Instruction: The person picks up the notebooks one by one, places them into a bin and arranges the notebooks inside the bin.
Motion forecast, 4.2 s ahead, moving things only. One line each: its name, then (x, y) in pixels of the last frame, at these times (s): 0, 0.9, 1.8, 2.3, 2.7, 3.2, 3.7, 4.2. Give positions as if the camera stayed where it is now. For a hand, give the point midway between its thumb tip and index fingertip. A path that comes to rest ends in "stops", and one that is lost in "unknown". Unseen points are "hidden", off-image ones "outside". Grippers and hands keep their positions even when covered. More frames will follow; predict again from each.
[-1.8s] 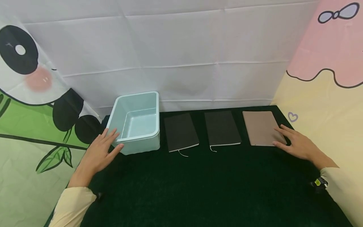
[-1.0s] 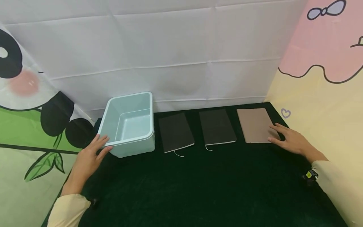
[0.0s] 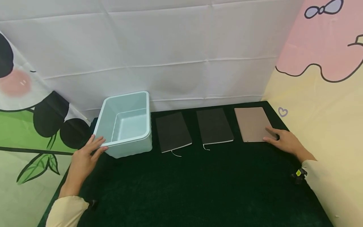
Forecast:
tan notebook: (255, 124) (255, 124) (255, 125) (255, 125) (255, 125) (254, 123) (250, 118) (230, 108)
right hand: (259, 133) (258, 133) (259, 132) (260, 131) (259, 130) (261, 129) (257, 123) (240, 110)

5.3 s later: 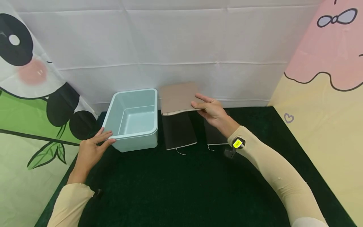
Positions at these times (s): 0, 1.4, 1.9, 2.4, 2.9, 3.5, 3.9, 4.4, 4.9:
tan notebook: (180, 98) (140, 104) (137, 110) (136, 113) (133, 119) (136, 121) (139, 123) stops
right hand: (188, 99) (145, 102) (139, 106) (137, 108) (132, 112) (131, 114) (138, 105) (166, 108) (202, 117)

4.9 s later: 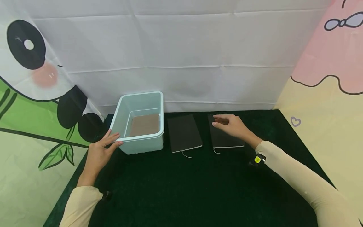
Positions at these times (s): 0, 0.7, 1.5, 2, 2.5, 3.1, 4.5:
right hand: (208, 120) (231, 131) (231, 135) stops

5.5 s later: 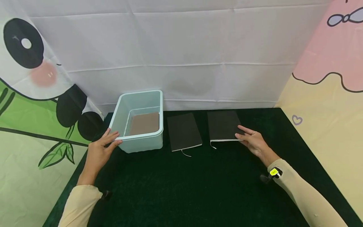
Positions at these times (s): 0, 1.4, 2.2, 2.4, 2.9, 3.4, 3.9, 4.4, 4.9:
black notebook with ribbon: (225, 125) (201, 105) (174, 99) (169, 99) (157, 103) (149, 106) (142, 109) (142, 115) (142, 117)
right hand: (231, 130) (211, 107) (185, 100) (179, 100) (166, 102) (155, 103) (146, 106) (143, 108) (139, 112)

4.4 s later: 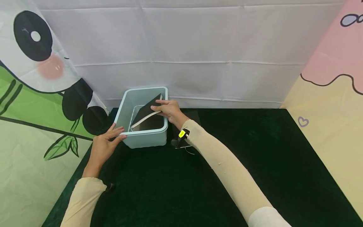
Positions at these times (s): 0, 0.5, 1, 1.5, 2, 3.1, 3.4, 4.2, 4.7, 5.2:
black notebook with ribbon: (147, 112) (147, 114) (151, 119) stops
black notebook with ribbon: (191, 117) (191, 117) (191, 117) (191, 117) (191, 117) (191, 117) (191, 117) (191, 117) (187, 129) (187, 129)
right hand: (148, 105) (144, 109) (148, 106) (176, 103) (192, 116) (196, 130) (194, 131) (192, 136) stops

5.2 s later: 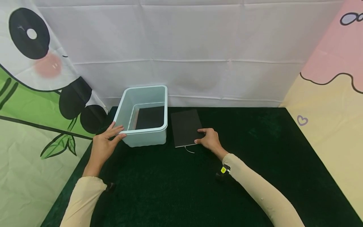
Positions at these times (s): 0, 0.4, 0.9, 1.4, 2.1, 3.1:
black notebook with ribbon: (186, 128) (187, 128) (186, 129) (186, 130) (185, 128) (194, 122)
right hand: (192, 135) (193, 135) (192, 135) (191, 137) (191, 133) (202, 127)

